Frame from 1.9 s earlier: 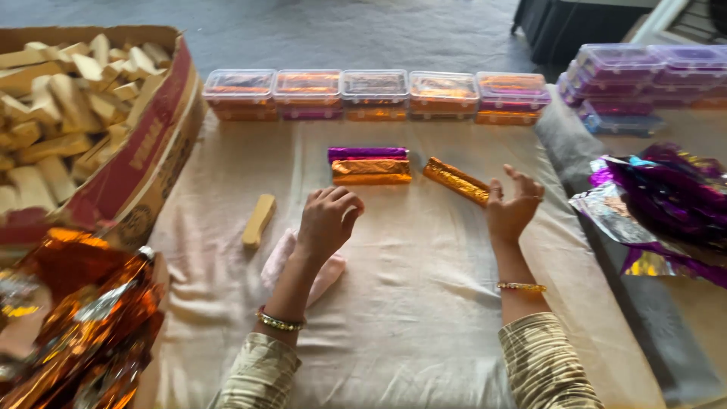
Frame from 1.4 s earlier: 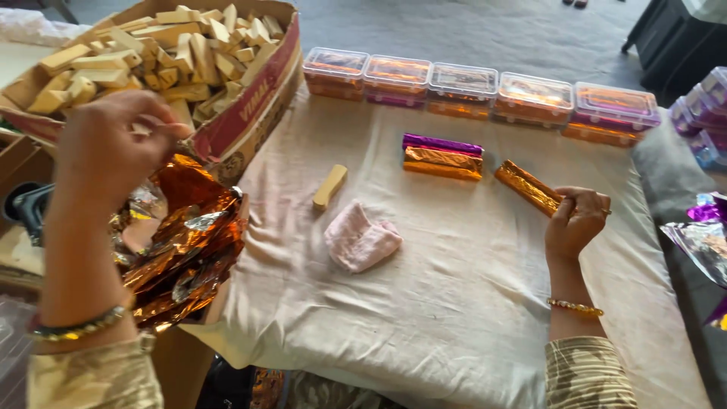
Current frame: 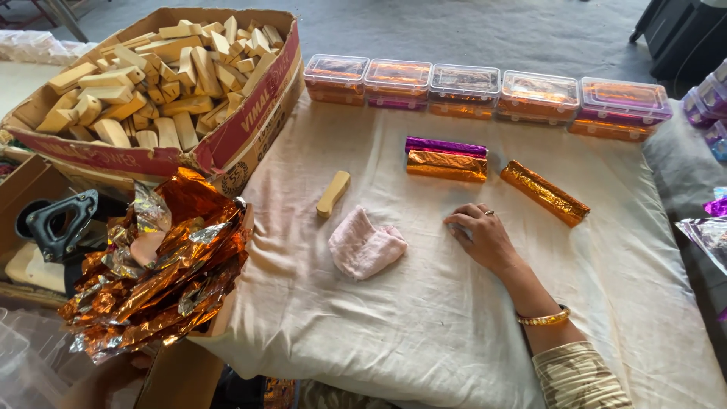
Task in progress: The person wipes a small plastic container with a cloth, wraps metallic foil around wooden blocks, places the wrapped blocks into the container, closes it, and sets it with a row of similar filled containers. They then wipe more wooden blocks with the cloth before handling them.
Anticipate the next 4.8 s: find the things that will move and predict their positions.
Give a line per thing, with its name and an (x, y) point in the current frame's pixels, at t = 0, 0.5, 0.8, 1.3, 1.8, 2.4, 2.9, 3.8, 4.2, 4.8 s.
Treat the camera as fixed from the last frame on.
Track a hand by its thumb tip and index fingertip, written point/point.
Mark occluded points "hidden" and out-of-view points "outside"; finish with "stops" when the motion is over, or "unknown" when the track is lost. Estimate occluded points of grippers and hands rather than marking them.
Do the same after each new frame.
pale pink cloth: (366, 244) (366, 244) (363, 241) (428, 239) (534, 259) (525, 259) (455, 240) (505, 231) stops
clear plastic hinged container: hidden hidden hidden (345, 205) (461, 228) (455, 252) (503, 246) (486, 245) stops
right hand: (452, 230)/(447, 223) (415, 246)/(411, 223) (388, 271)/(373, 239) (452, 243)/(458, 241) (554, 247)/(543, 242) (512, 262)/(532, 251) (450, 253)/(452, 222) (690, 367)/outside outside (553, 283)/(577, 248)

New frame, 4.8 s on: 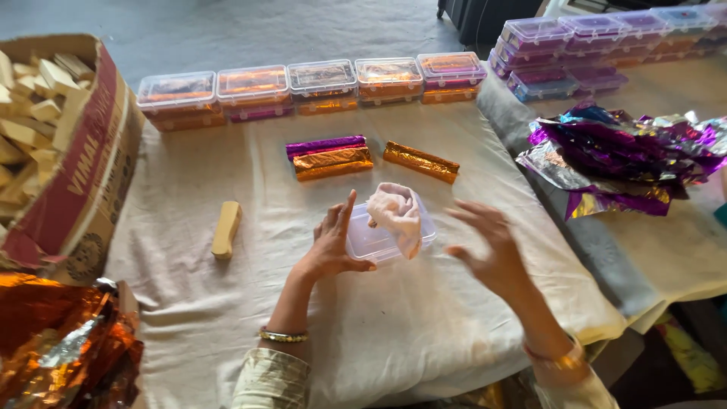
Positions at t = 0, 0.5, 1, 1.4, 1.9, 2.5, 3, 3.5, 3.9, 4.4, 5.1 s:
pale pink cloth: (396, 215) (377, 224) (386, 237) (348, 223) (409, 202) (409, 199) (364, 214) (440, 219) (431, 219) (426, 219) (408, 233)
clear plastic hinged container: (386, 231) (385, 224) (387, 222) (383, 229) (382, 228) (381, 228) (394, 225) (387, 223) (383, 241) (376, 215) (357, 205)
left hand: (372, 272)/(352, 193) (370, 269)/(344, 188) (354, 239)/(363, 189) (347, 212)/(356, 197) (377, 264)/(348, 189) (372, 265)/(343, 188) (367, 269)/(350, 189) (373, 271)/(361, 194) (377, 238)/(353, 201) (369, 220)/(351, 187) (352, 209)/(317, 172)
right hand: (449, 249)/(457, 211) (379, 247)/(370, 215) (408, 217)/(406, 219) (369, 241)/(351, 214) (414, 220)/(411, 201) (415, 221)/(407, 202) (368, 234)/(359, 222) (437, 222)/(443, 214) (433, 221)/(434, 220) (424, 229)/(427, 226) (411, 235)/(413, 225)

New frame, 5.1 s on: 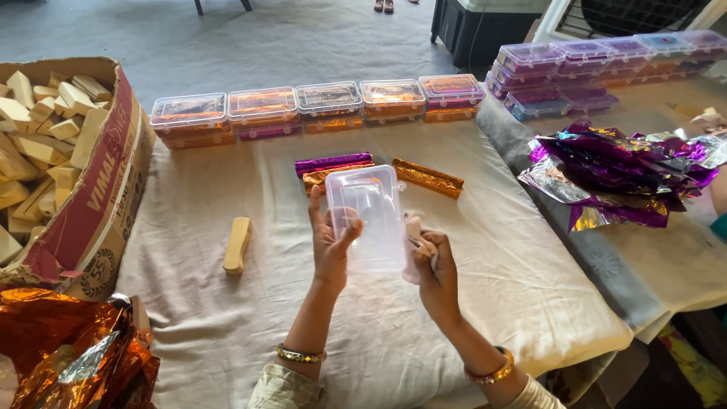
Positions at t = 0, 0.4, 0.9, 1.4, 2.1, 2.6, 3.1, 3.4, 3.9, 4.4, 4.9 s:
pale pink cloth: (416, 247) (378, 269) (452, 200) (434, 198) (405, 263) (420, 246) (372, 265) (406, 196) (354, 268) (380, 247) (411, 224)
clear plastic hinged container: (366, 219) (340, 213) (383, 195) (394, 250) (346, 217) (372, 220) (381, 227) (389, 242) (385, 224) (341, 216) (370, 198)
left hand: (361, 222)/(325, 188) (330, 219)/(309, 204) (350, 226)/(350, 195) (390, 243)/(379, 210) (333, 220)/(323, 204) (346, 222)/(351, 200) (335, 225)/(374, 203) (363, 240)/(392, 212) (343, 240)/(370, 208) (313, 228)/(338, 192) (333, 224)/(312, 196)
right hand: (419, 248)/(420, 239) (382, 265)/(385, 256) (421, 215)/(448, 187) (432, 210)/(430, 187) (407, 274)/(405, 249) (417, 257)/(416, 232) (388, 263)/(369, 248) (432, 208)/(405, 183) (389, 269)/(359, 262) (408, 256)/(378, 234) (391, 229)/(403, 194)

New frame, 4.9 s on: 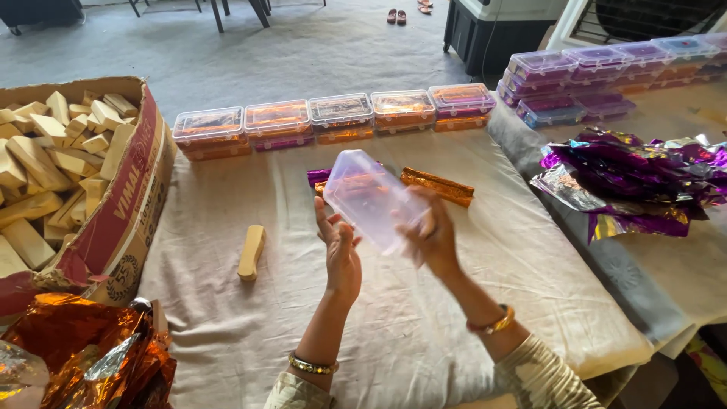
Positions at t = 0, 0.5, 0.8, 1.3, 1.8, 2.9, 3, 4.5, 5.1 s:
pale pink cloth: (416, 227) (422, 223) (403, 239) (412, 234) (419, 221) (440, 211) (432, 214) (394, 230) (385, 255)
clear plastic hinged container: (375, 202) (376, 244) (373, 243) (369, 238) (389, 237) (398, 260) (407, 268) (381, 262) (369, 256)
left hand: (338, 228)/(319, 200) (369, 268)/(353, 213) (359, 283)/(359, 219) (367, 274)/(360, 228) (383, 281)/(380, 232) (349, 224)/(362, 213) (359, 227)/(373, 215) (327, 225)/(352, 223) (318, 221)/(334, 219)
right hand: (396, 232)/(407, 197) (407, 231)/(415, 206) (408, 274)/(384, 238) (401, 257)/(394, 242) (403, 234)/(406, 221) (441, 215)/(451, 187) (424, 217)/(424, 201) (406, 248)/(392, 243) (396, 267)/(386, 264)

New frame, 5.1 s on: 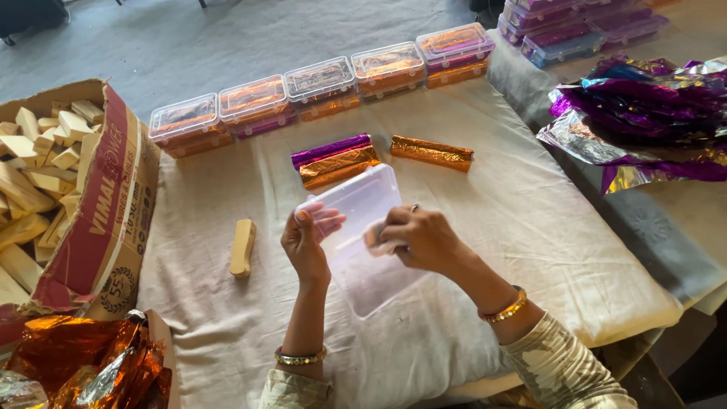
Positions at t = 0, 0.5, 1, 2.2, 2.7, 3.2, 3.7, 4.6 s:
pale pink cloth: (379, 239) (360, 268) (389, 256) (388, 288) (372, 298) (422, 206) (423, 229) (423, 229)
clear plastic hinged container: (366, 240) (372, 235) (369, 234) (377, 237) (371, 235) (352, 243) stops
purple foil roll: (331, 148) (331, 148) (331, 148) (331, 148) (331, 148) (331, 148) (331, 148) (337, 164)
left hand: (306, 212)/(324, 206) (338, 215)/(335, 211) (338, 214)/(338, 216) (340, 213)/(338, 214) (335, 213)/(332, 213) (285, 215)/(319, 210) (261, 195)/(279, 191) (281, 179)/(284, 176)
right hand: (393, 249)/(382, 248) (376, 261)/(359, 260) (389, 247)/(394, 247) (391, 303)/(380, 303) (383, 296)/(366, 290) (426, 211)/(421, 194) (391, 151)/(387, 147) (339, 162)/(335, 157)

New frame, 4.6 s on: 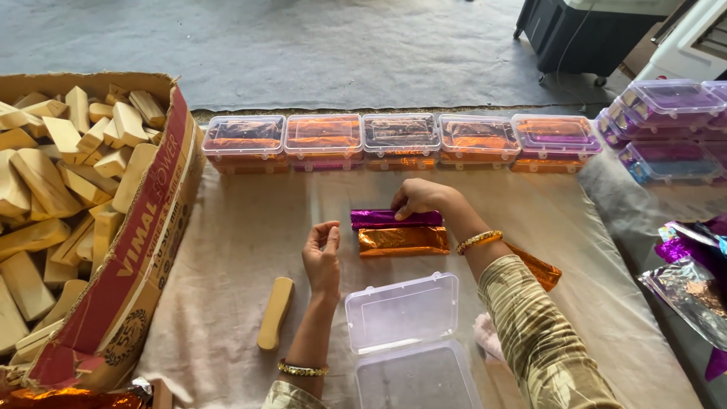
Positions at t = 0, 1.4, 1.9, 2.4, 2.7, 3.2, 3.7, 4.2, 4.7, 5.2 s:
clear plastic hinged container: (409, 347) (409, 347) (409, 347) (409, 347) (409, 347) (409, 347) (409, 347) (409, 347) (409, 347) (388, 339)
purple foil roll: (395, 218) (396, 220) (399, 216) (400, 220) (399, 215) (377, 180) (335, 197) (339, 328) (363, 359) (383, 397)
left hand: (335, 228)/(338, 225) (343, 231)/(347, 230) (343, 231)/(347, 230) (359, 217)/(356, 212) (373, 208)/(361, 200) (353, 181)/(325, 168) (331, 204)/(309, 176) (338, 339)/(323, 287) (364, 372)/(345, 314) (346, 314)/(323, 284)
right hand: (399, 218)/(393, 208) (401, 223)/(397, 212) (403, 217)/(400, 208) (403, 219)/(400, 211) (402, 215)/(400, 208) (379, 185)/(377, 176) (358, 206)/(353, 181) (371, 333)/(364, 304) (401, 362)/(390, 328) (408, 391)/(399, 366)

